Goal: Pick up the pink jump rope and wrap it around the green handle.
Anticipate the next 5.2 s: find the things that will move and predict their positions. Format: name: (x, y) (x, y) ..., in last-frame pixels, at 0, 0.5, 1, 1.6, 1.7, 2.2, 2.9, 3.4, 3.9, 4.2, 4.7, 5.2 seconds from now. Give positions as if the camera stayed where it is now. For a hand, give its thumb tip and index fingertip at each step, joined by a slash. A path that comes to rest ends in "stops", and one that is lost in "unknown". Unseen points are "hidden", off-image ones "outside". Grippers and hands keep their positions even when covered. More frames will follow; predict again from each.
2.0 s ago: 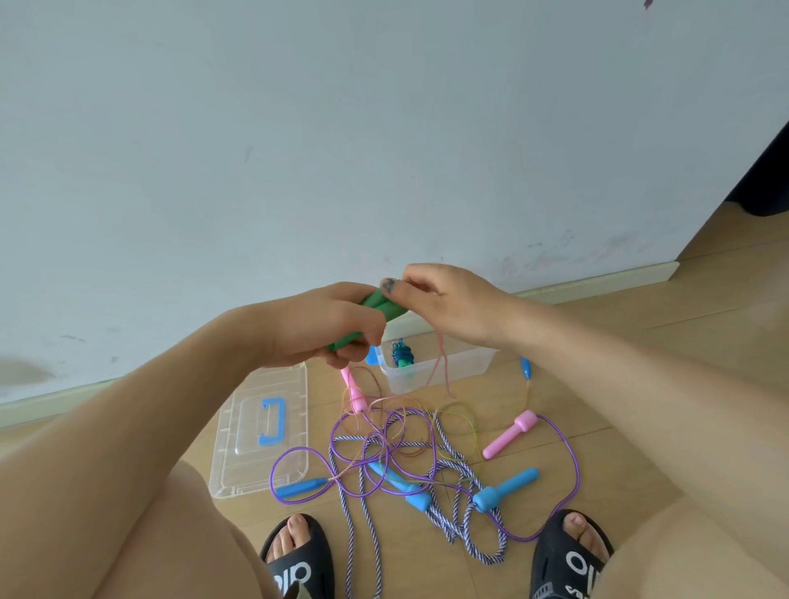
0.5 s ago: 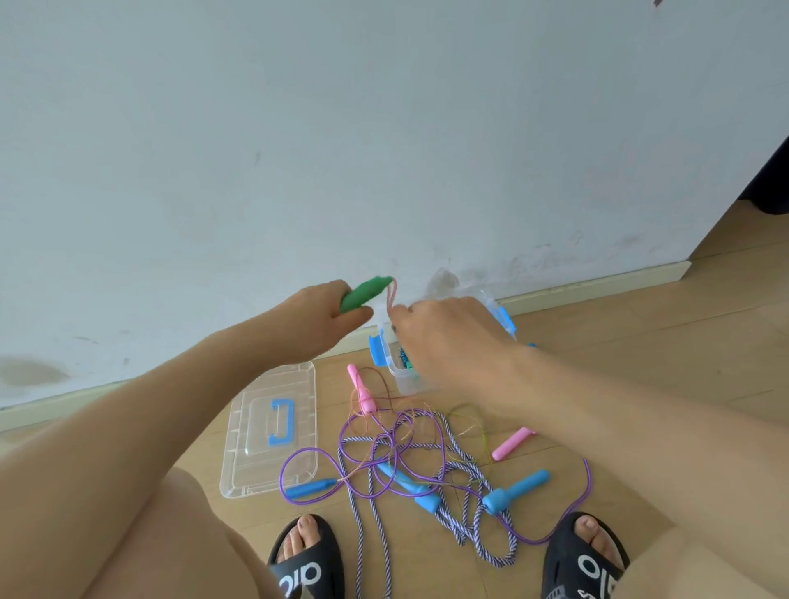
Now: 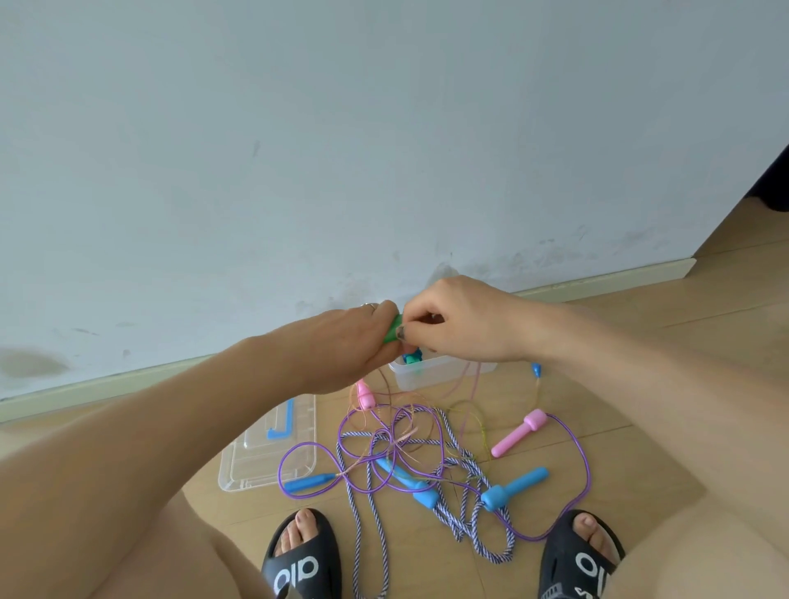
pink jump rope with green handles: (394, 329) (392, 344) (389, 329) (389, 308) (387, 306) (377, 286) (412, 358) (422, 289) (370, 286) (375, 305) (413, 337) (412, 312)
left hand: (407, 342)/(379, 336) (418, 363)/(388, 334) (398, 345)/(369, 334) (388, 325)/(369, 317) (391, 322)/(370, 320) (385, 294)/(358, 314) (415, 368)/(400, 337) (417, 295)/(398, 325) (382, 287)/(367, 293) (392, 309)/(382, 309) (412, 352)/(393, 340) (399, 330)/(386, 323)
right hand: (409, 329)/(428, 350) (408, 335)/(434, 354) (409, 304)/(425, 330) (414, 282)/(431, 315) (417, 270)/(430, 297) (400, 336)/(388, 327) (403, 333)/(412, 332) (396, 295)/(416, 308) (391, 308)/(409, 337) (391, 294)/(417, 322) (387, 294)/(417, 315) (394, 275)/(424, 307)

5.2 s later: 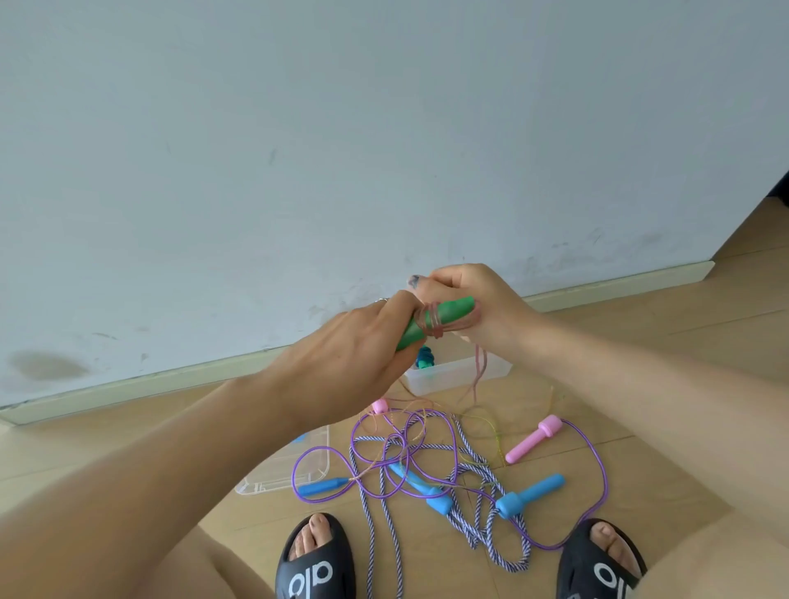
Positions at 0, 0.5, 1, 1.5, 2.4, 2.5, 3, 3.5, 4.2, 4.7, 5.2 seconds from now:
pink jump rope with green handles: (430, 319) (392, 295) (408, 334) (449, 341) (394, 328) (416, 335) (436, 311) (389, 304) (456, 335) (403, 275) (410, 332)
left hand: (418, 337)/(405, 330) (370, 304)/(357, 309) (375, 334)/(389, 332) (420, 349)/(412, 337) (349, 325)/(367, 326) (357, 328)/(377, 324) (424, 320)/(401, 319) (358, 314)/(349, 317) (421, 344)/(412, 333) (397, 304)/(374, 319) (382, 337)/(374, 340)
right hand: (411, 282)/(442, 313) (415, 328)/(419, 372) (407, 308)/(434, 342) (418, 304)/(430, 309) (399, 332)/(424, 358) (413, 296)/(457, 317) (419, 307)/(441, 332) (403, 339)/(424, 375) (400, 286)/(456, 301) (416, 309)/(437, 345) (390, 292)/(440, 317)

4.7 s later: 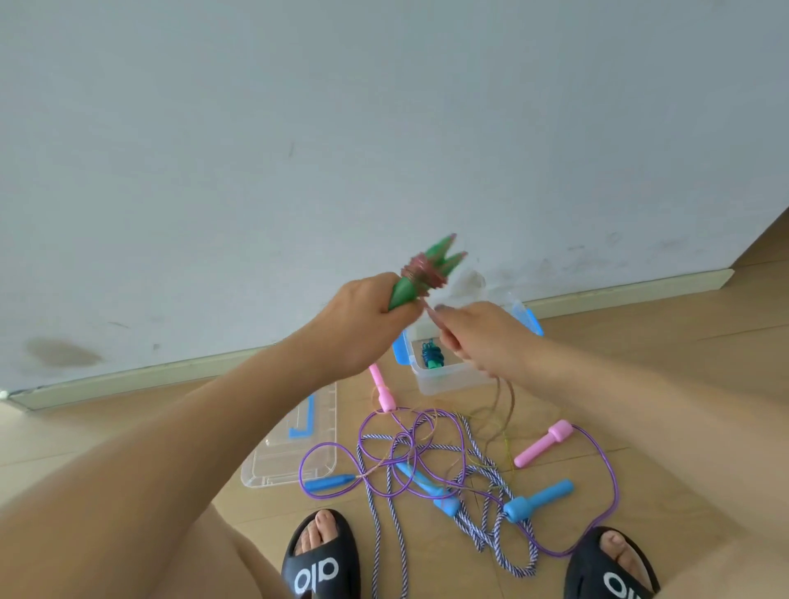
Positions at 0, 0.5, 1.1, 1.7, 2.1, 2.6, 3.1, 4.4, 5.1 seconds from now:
pink jump rope with green handles: (423, 273) (428, 332) (470, 347) (388, 303) (437, 357) (439, 300) (425, 340) (450, 351) (458, 370)
left hand: (415, 303)/(391, 317) (398, 335)/(389, 338) (444, 355)/(426, 357) (372, 331)/(360, 337) (410, 367)/(395, 373) (441, 346)/(422, 349) (399, 361)/(382, 362) (422, 362)/(408, 372) (493, 411)/(463, 360)
right hand: (433, 308)/(455, 346) (410, 290)/(460, 318) (415, 307)/(466, 329) (413, 324)/(455, 373) (414, 298)/(478, 306) (444, 312)/(468, 341) (413, 282)/(475, 297) (423, 305)/(479, 315) (445, 319)/(441, 319)

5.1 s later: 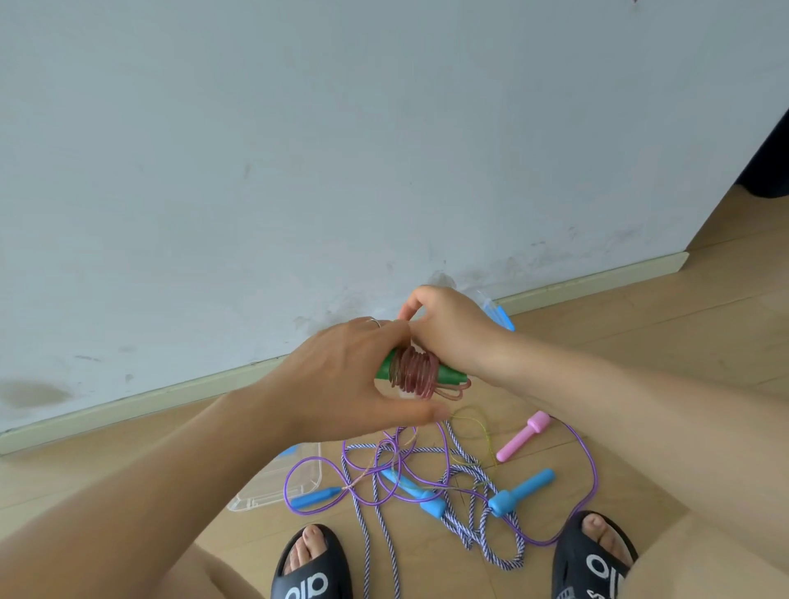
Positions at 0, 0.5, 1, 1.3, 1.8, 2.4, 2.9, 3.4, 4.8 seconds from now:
pink jump rope with green handles: (415, 371) (395, 316) (371, 310) (365, 317) (375, 324) (376, 326) (395, 311) (401, 307) (398, 304)
left hand: (444, 406)/(417, 360) (394, 275)/(401, 335) (369, 272)/(388, 312) (367, 279)/(393, 321) (374, 288)/(395, 332) (379, 287)/(392, 327) (379, 290)/(391, 312) (388, 292)/(390, 307) (388, 276)/(396, 305)
right hand: (403, 323)/(400, 323) (419, 311)/(411, 311) (406, 300)/(397, 296) (411, 317)/(401, 304) (414, 271)/(421, 284) (411, 277)/(411, 301) (417, 289)/(419, 282) (417, 295)/(415, 288) (425, 292)/(420, 294)

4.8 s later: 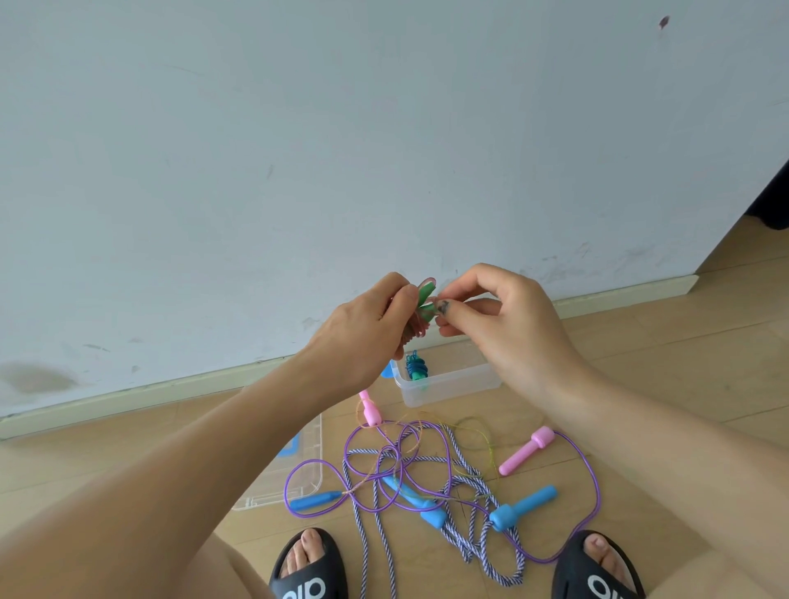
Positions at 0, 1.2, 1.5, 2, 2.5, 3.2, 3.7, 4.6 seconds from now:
pink jump rope with green handles: (420, 312) (413, 333) (417, 334) (426, 337) (422, 329) (421, 323) (427, 319) (428, 318)
left hand: (412, 284)/(418, 313) (413, 303)/(417, 335) (416, 305)/(420, 335) (419, 307)/(418, 336) (414, 304)/(417, 330) (414, 298)/(416, 324) (419, 292)/(421, 316) (425, 281)/(434, 310)
right hand: (448, 302)/(444, 303) (438, 308)/(443, 313) (440, 308)/(445, 311) (449, 319)/(448, 323) (448, 320)/(448, 324) (439, 318)/(436, 318) (444, 309)/(442, 316) (456, 280)/(455, 271)

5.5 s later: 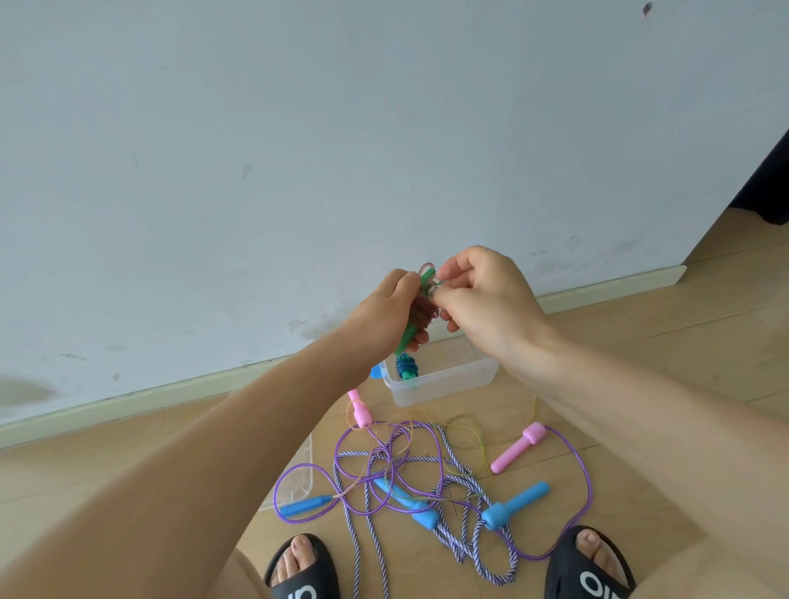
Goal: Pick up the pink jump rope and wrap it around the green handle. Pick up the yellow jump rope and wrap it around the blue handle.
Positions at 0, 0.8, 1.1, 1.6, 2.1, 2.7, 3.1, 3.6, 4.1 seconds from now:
pink jump rope with green handles: (420, 309) (449, 304) (442, 318) (431, 366) stops
yellow jump rope with blue handles: (413, 430) (413, 430) (413, 430) (413, 430) (413, 430) (413, 430) (405, 442) (389, 386) (391, 294)
left hand: (417, 277)/(425, 301) (435, 272)/(461, 300) (402, 327)/(395, 334) (382, 370)/(387, 357) (395, 361)/(395, 348) (392, 441)/(388, 430) (392, 452)/(391, 431) (388, 388)/(377, 404) (394, 252)/(378, 305)
right hand: (442, 289)/(441, 277) (438, 310)/(439, 301) (432, 326)/(439, 324) (424, 355)/(428, 353) (433, 338)/(438, 329) (425, 446)/(424, 432) (406, 429)/(408, 432) (401, 356)/(407, 351) (407, 327)/(374, 341)

